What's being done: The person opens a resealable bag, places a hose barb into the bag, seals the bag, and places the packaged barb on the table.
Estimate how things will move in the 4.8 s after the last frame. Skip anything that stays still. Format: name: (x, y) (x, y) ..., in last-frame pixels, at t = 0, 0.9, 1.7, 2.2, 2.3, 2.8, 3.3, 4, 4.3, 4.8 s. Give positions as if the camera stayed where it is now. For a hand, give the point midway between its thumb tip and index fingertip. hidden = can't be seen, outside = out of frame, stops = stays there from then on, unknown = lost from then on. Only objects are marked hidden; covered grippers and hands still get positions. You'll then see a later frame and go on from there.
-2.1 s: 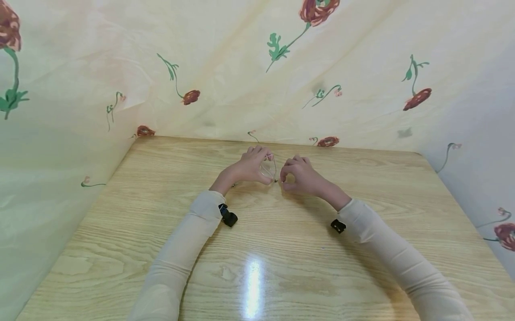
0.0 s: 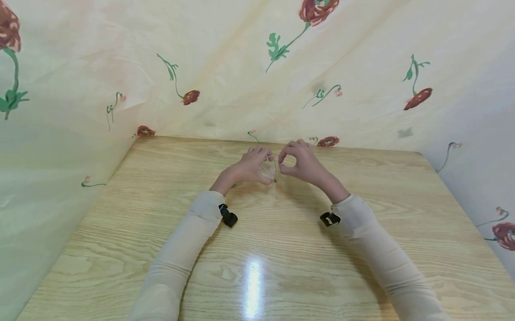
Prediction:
right hand: (289, 165) (287, 164) (283, 163) (282, 163) (282, 163) (286, 165) (290, 168) (289, 177) (289, 179) (288, 181)

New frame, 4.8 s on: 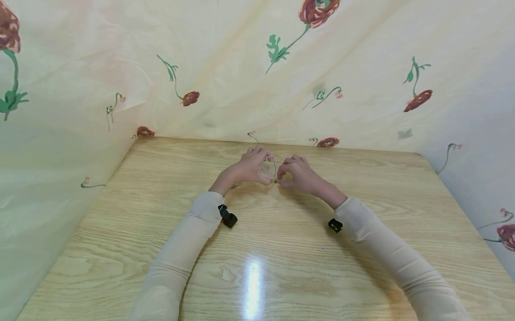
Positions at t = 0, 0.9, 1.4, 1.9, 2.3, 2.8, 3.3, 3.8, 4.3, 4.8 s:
right hand: (287, 182) (286, 183) (285, 185) (285, 188) (285, 189) (285, 190) stops

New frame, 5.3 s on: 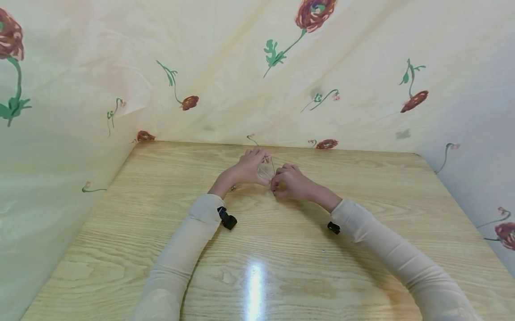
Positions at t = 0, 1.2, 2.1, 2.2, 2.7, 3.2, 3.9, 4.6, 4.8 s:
small metal hose barb: (273, 191) (276, 189) (278, 188) (278, 188) (278, 186) (278, 184) (279, 181) (279, 178) (279, 176)
right hand: (282, 194) (286, 193) (287, 190) (287, 190) (288, 188) (288, 187) (289, 184) (288, 179) (288, 178)

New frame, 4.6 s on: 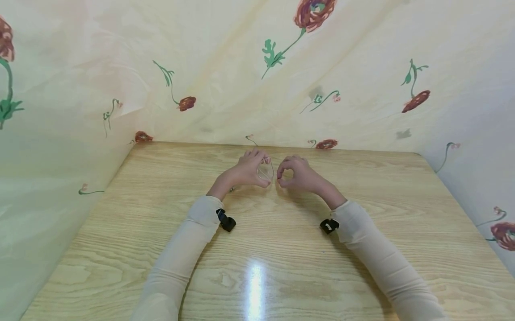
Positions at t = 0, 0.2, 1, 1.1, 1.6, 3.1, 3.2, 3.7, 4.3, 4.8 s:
small metal hose barb: (278, 179) (278, 178) (278, 174) (277, 173) (277, 171) (275, 167) (274, 167) (272, 168) hidden hidden
right hand: (287, 181) (287, 179) (287, 175) (287, 175) (287, 172) (284, 169) (283, 169) (281, 170) stops

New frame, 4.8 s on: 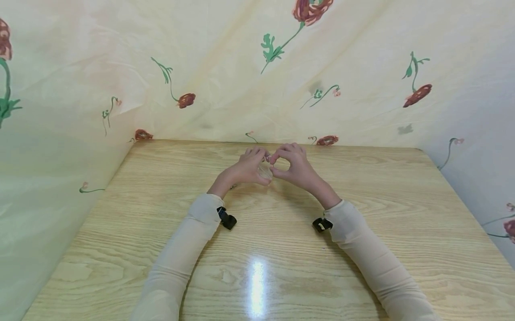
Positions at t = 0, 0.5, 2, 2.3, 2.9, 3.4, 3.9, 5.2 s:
left hand: (279, 171) (278, 171) (276, 165) (276, 165) (275, 165) (275, 165) (275, 165) (276, 160)

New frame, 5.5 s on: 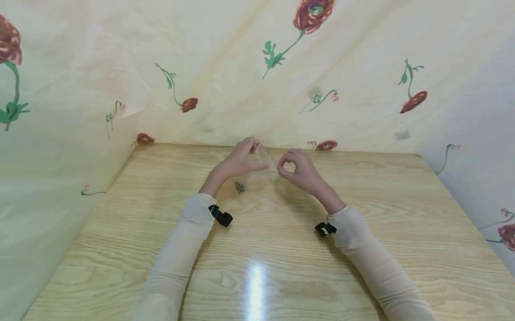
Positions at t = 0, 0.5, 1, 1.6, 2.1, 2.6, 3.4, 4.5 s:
clear resealable plastic bag: (255, 172) (256, 170) (258, 169) (261, 168) (263, 167) (267, 166) (276, 165) (276, 167)
left hand: (272, 157) (270, 148) stops
right hand: (287, 168) (288, 167) (289, 166) (292, 162) (295, 159) (297, 157) (303, 150) (304, 153)

